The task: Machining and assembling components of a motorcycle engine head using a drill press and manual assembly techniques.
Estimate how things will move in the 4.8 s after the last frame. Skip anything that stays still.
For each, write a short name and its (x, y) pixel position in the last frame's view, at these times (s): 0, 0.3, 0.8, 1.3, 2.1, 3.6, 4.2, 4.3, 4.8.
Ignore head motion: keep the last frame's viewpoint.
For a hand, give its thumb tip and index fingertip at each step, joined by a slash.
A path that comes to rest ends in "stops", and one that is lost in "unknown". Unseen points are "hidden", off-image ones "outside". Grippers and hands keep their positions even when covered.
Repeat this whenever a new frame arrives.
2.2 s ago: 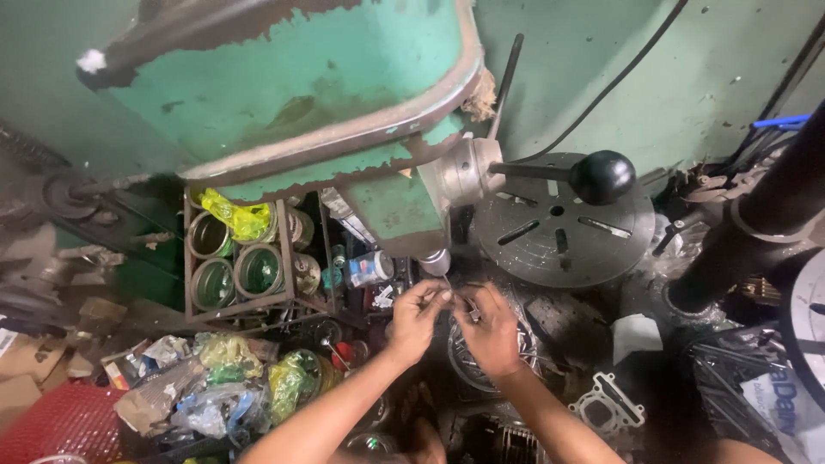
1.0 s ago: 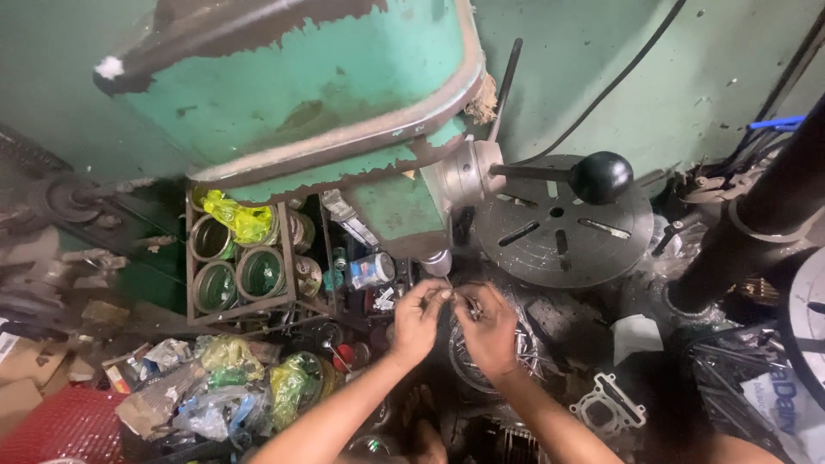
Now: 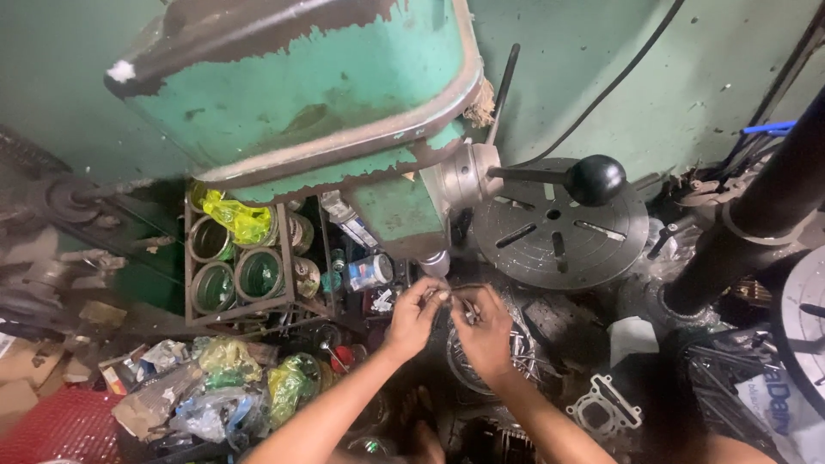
small thin metal part: (452, 298) (453, 300) (461, 308) (467, 307) (473, 308) (455, 300) stops
left hand: (444, 293)/(449, 290) (448, 298)/(450, 291) (406, 265)/(413, 273) (475, 274)/(469, 242) (465, 248)/(453, 257) (445, 293)/(452, 281) stops

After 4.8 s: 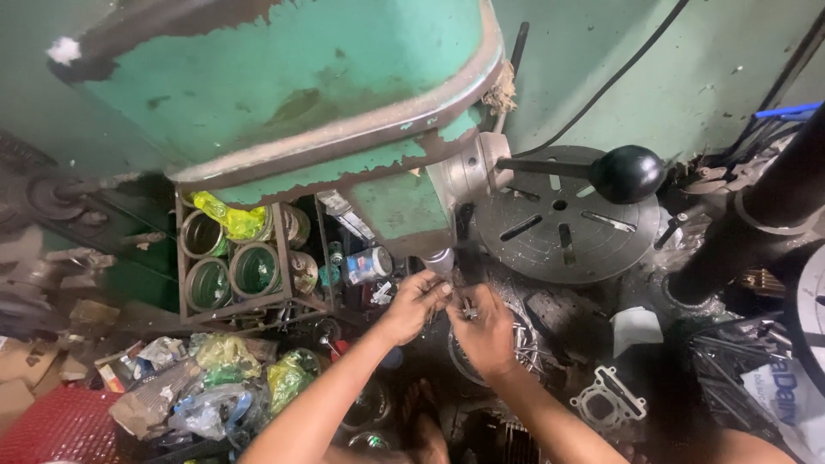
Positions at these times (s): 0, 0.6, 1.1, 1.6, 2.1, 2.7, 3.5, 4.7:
right hand: (449, 300)/(452, 300) (445, 303)/(453, 305) (452, 303)/(459, 300) (453, 302)/(460, 301) (455, 304)/(460, 301) (452, 301)/(457, 302) (447, 305)/(460, 297) (459, 273)/(475, 269)

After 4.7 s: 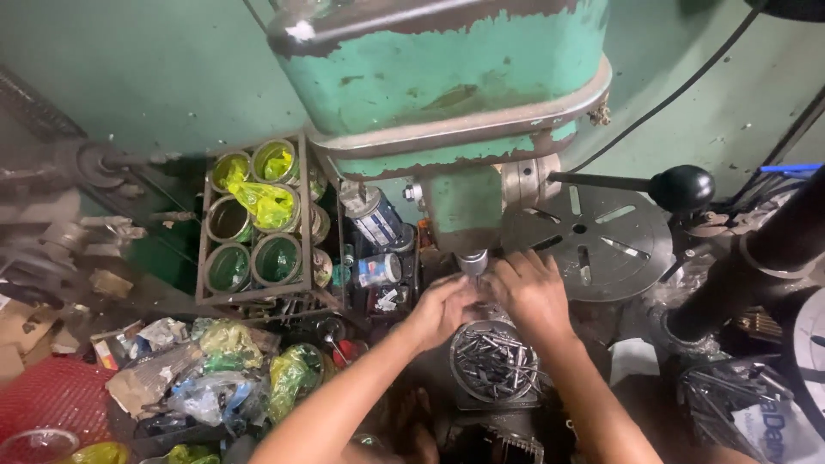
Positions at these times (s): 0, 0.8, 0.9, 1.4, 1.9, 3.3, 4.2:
small thin metal part: (481, 286) (468, 306) (473, 304) (495, 293) hidden hidden hidden
left hand: (476, 277)/(485, 279) (473, 320)/(461, 302) (469, 329)/(459, 318) (485, 301)/(480, 295) (486, 307)/(479, 301) (466, 302)/(470, 284) (460, 315)/(468, 283)
right hand: (486, 277)/(499, 276) (483, 303)/(477, 287) (492, 296)/(488, 285) (525, 288)/(524, 286) (524, 285)/(526, 279) (507, 358)/(511, 358) (505, 454)/(522, 421)

